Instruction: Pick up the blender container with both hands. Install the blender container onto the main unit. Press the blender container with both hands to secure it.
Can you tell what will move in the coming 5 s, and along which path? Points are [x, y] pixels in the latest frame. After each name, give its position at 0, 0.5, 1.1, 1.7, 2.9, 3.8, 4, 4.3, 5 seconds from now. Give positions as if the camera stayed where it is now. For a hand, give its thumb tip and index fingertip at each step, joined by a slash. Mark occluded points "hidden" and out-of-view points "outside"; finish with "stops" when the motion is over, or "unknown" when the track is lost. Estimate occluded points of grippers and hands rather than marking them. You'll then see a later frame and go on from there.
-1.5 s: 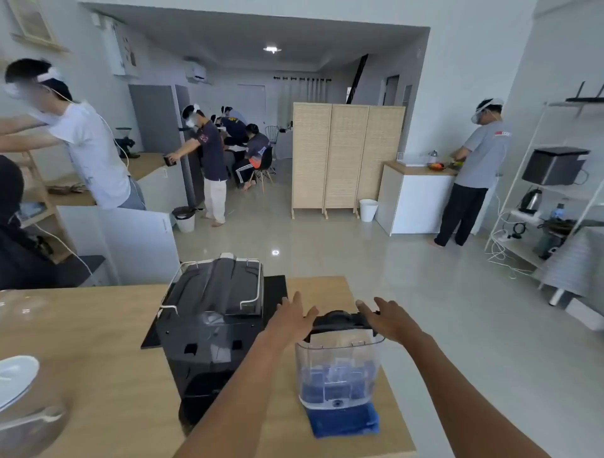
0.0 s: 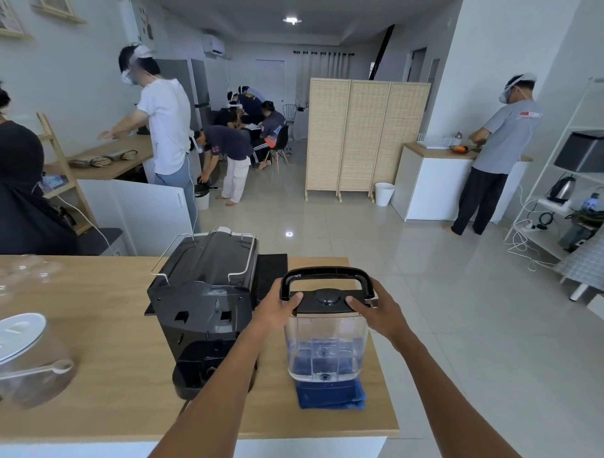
clear plastic container with black lid: [327, 332] [327, 334] [327, 335] [328, 337] [327, 337] [328, 336] [327, 336] [328, 334] [307, 322]
left hand: [303, 293]/[295, 285] [299, 293]/[288, 272] [308, 308]/[292, 266] [299, 302]/[294, 273] [313, 315]/[297, 285] [317, 336]/[298, 293] [314, 342]/[292, 295] [318, 342]/[293, 291] [283, 334]/[266, 278]
right hand: [348, 296]/[360, 278] [358, 298]/[369, 272] [360, 299]/[367, 273] [363, 301]/[368, 278] [357, 303]/[360, 285] [344, 336]/[359, 294] [342, 345]/[359, 293] [342, 347]/[358, 291] [327, 339]/[340, 269]

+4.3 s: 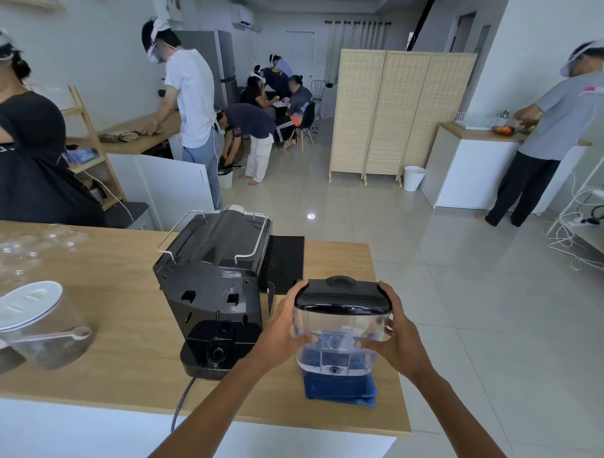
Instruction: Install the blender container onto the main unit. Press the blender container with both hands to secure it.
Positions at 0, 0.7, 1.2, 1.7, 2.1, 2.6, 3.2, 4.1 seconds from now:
clear plastic container with black lid: [340, 327] [314, 312] [234, 300] [182, 294] [184, 291] [185, 297] [189, 307] [190, 315]
left hand: [328, 335]/[304, 279] [288, 325]/[273, 263] [207, 311]/[193, 247] [158, 300]/[147, 243] [165, 299]/[150, 245] [163, 300]/[146, 253] [168, 308]/[147, 261] [171, 318]/[149, 274]
right hand: [354, 342]/[376, 283] [337, 335]/[356, 259] [256, 328]/[280, 243] [199, 317]/[237, 243] [204, 307]/[240, 245] [205, 312]/[242, 255] [207, 320]/[245, 266] [201, 325]/[249, 272]

